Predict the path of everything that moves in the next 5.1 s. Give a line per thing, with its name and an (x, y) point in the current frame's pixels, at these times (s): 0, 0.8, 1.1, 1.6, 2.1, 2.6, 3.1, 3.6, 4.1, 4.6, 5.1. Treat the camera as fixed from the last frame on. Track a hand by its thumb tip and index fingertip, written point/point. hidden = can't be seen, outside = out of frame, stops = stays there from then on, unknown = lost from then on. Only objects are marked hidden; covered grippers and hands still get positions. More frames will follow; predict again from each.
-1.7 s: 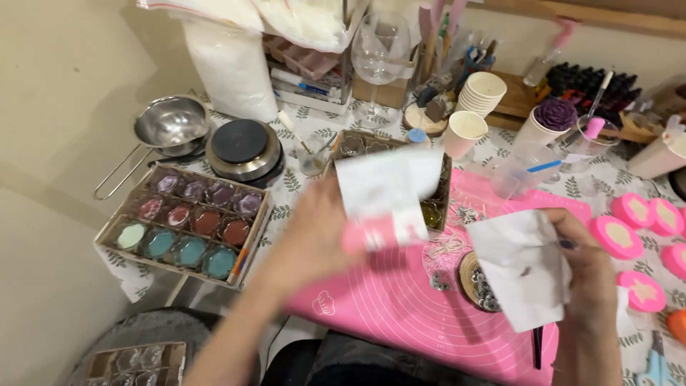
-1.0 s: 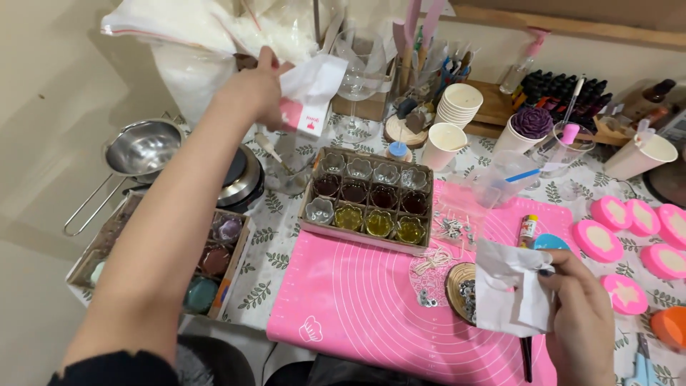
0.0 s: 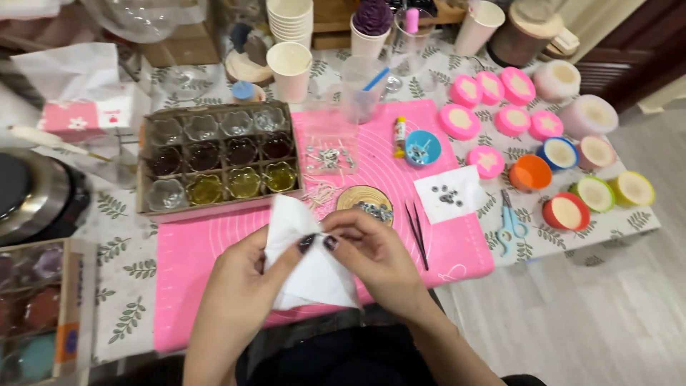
white tissue with a small tear: (305, 257) (337, 216) (332, 224) (335, 226) (334, 227) (318, 228) (324, 232) (299, 244) (254, 251) (232, 251) (231, 249)
black tweezers: (417, 235) (370, 235) (348, 234) (347, 231) (350, 231) (328, 235) (333, 263) (312, 279) (401, 227) (394, 233) (382, 244)
left hand: (297, 246)/(302, 240) (304, 230)/(330, 218) (317, 238)/(334, 231) (308, 234)/(321, 218) (314, 233)/(321, 217) (291, 230)/(297, 217) (292, 240)/(303, 234) (269, 247)/(272, 241) (236, 252)/(218, 241) (311, 260)/(284, 226) (301, 249)/(282, 226)
right hand: (339, 245)/(330, 226) (385, 246)/(376, 242) (360, 253)/(346, 265) (360, 247)/(352, 238) (363, 247)/(356, 234) (342, 249)/(339, 237) (341, 258)/(327, 277) (322, 277)/(314, 294) (401, 245)/(392, 240) (400, 245)/(397, 234) (384, 254)/(380, 241)

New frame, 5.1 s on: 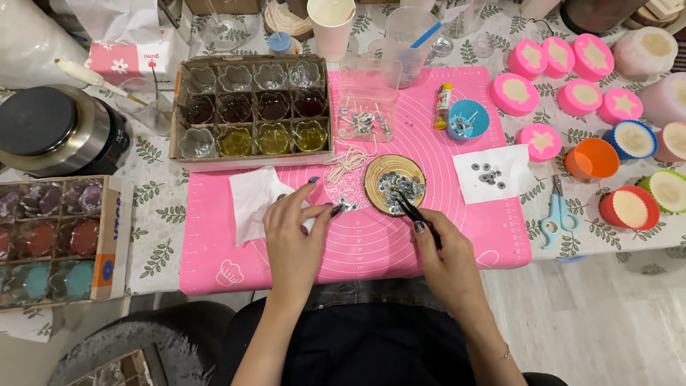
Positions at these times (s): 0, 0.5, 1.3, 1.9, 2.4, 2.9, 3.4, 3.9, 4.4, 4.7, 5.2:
white tissue with a small tear: (263, 204) (263, 204) (263, 204) (263, 204) (263, 204) (263, 204) (263, 204) (287, 189) (283, 196) (275, 191) (274, 200)
black tweezers: (416, 217) (418, 211) (519, 212) (613, 253) (532, 271) (655, 281) (441, 196) (437, 178) (442, 174) (442, 170) (435, 159)
left hand: (331, 211)/(313, 184) (307, 169)/(294, 152) (459, 195)/(461, 183) (576, 209)/(567, 186) (422, 132)/(409, 105) (358, 154)/(359, 147) (333, 188)/(323, 162) (316, 213)/(299, 171) (322, 226)/(308, 188) (299, 220)/(299, 206) (325, 236)/(309, 198)
right hand: (419, 227)/(415, 212) (424, 225)/(420, 210) (495, 217)/(488, 202) (597, 235)/(600, 234) (537, 258)/(538, 257) (638, 271)/(639, 272) (439, 204)/(440, 189) (432, 186)/(434, 173) (434, 184)/(438, 175) (435, 182)/(440, 173) (428, 169)/(427, 163)

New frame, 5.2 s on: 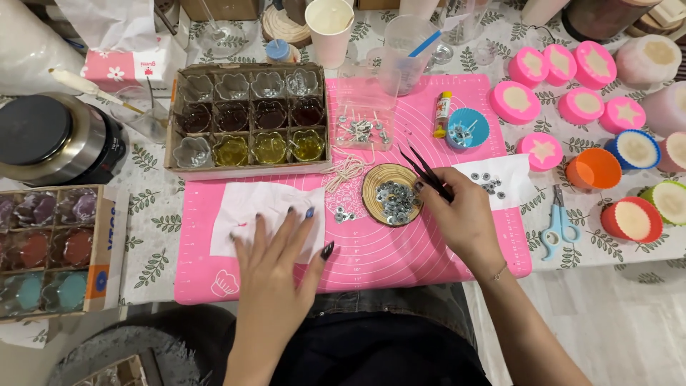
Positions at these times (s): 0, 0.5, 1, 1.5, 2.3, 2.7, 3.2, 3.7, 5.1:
black tweezers: (431, 178) (429, 176) (428, 177) (423, 177) (418, 180) (413, 182) (409, 184) (413, 181) (412, 179)
left hand: (319, 258)/(303, 219) (334, 250)/(303, 212) (350, 224)/(347, 211) (312, 209)/(313, 197) (350, 225)/(347, 201) (334, 212)/(329, 191) (327, 225)/(324, 199) (341, 222)/(330, 187) (322, 205)/(302, 175)
right hand: (424, 189)/(423, 182) (427, 185)/(428, 174) (421, 189)/(424, 178) (418, 188)/(420, 177) (415, 191)/(417, 181) (410, 193)/(412, 182) (407, 195)/(409, 184) (409, 195)/(412, 185) (411, 192)/(413, 181)

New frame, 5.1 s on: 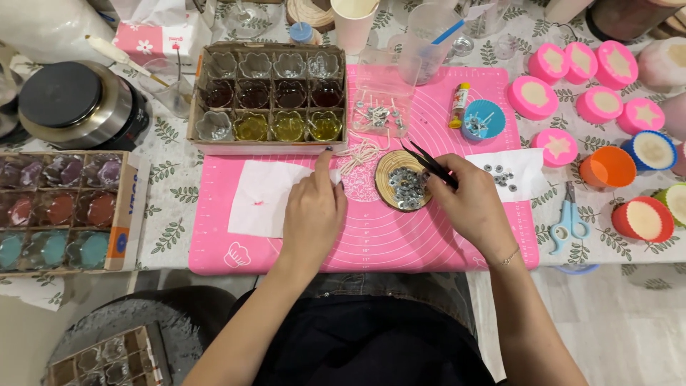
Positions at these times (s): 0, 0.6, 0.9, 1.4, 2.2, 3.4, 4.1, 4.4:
white tissue with a small tear: (281, 199) (325, 207) stops
black tweezers: (433, 166) (451, 164) (452, 162) (443, 163) (412, 197) (397, 220) (455, 202) (455, 198)
bunch of short white wicks: (362, 153) (375, 152) (376, 147) (378, 139) stops
small round metal wick tab: hidden hidden hidden hidden (366, 181) (350, 193) hidden hidden
left hand: (342, 186)/(325, 155) (366, 166)/(360, 129) (367, 157)/(373, 112) (364, 175)/(380, 140) (351, 186)/(366, 182) (343, 199)/(340, 182) (401, 183)/(399, 161) (402, 180)/(401, 167)
right hand: (432, 179)/(433, 169) (444, 175)/(448, 163) (447, 172)/(450, 161) (436, 174)/(425, 172) (410, 210)/(412, 186) (398, 234)/(393, 222) (457, 213)/(454, 201) (455, 212)/(451, 199)

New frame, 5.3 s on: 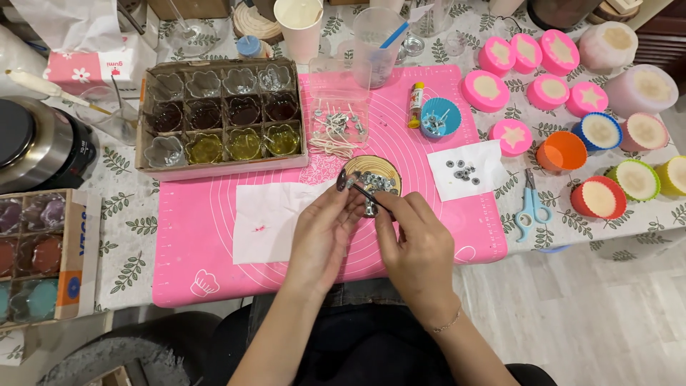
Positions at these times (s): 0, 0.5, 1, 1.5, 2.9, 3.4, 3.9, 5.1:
black tweezers: (375, 202) (362, 228) (353, 236) (336, 230) (408, 210) (384, 205) (425, 218) (487, 206)
small round metal wick tab: (349, 182) (347, 191) (330, 191) (317, 205) hidden hidden hidden hidden
small round metal wick tab: hidden hidden hidden hidden hidden (356, 181) (415, 187) (476, 182)
left hand: (337, 191)/(351, 189) (335, 187)/(349, 177) (329, 204)/(331, 183) (311, 204)/(319, 191) (341, 180)/(339, 161) (345, 185)/(354, 175) (401, 176)/(394, 151) (398, 164)/(396, 151)
right hand: (381, 210)/(380, 195) (360, 218)/(351, 212) (352, 221)/(342, 214) (343, 235)/(333, 226) (403, 210)/(404, 200) (385, 209)/(385, 194) (425, 218)/(416, 207) (487, 214)/(490, 205)

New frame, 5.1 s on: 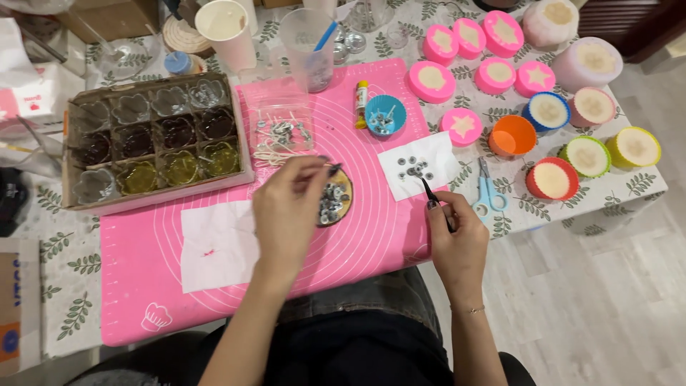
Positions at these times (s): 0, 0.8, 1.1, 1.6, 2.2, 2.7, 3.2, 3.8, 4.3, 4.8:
black tweezers: (433, 199) (373, 210) (369, 212) (355, 207) (331, 212) (338, 215) (348, 221) (362, 222) (348, 229) (367, 206)
left hand: (326, 170)/(323, 157) (309, 190)/(308, 167) (307, 190)/(306, 171) (298, 184)/(293, 167) (290, 189)/(283, 177) (284, 192)/(288, 181) (286, 199)/(296, 185) (291, 202)/(304, 188) stops
right hand: (434, 207)/(436, 198) (370, 215)/(371, 204) (364, 214)/(365, 204) (350, 211)/(350, 200) (332, 218)/(331, 204) (333, 219)/(333, 201) (355, 212)/(341, 198) (345, 218)/(338, 202) (334, 225)/(329, 209) (359, 204)/(347, 195)

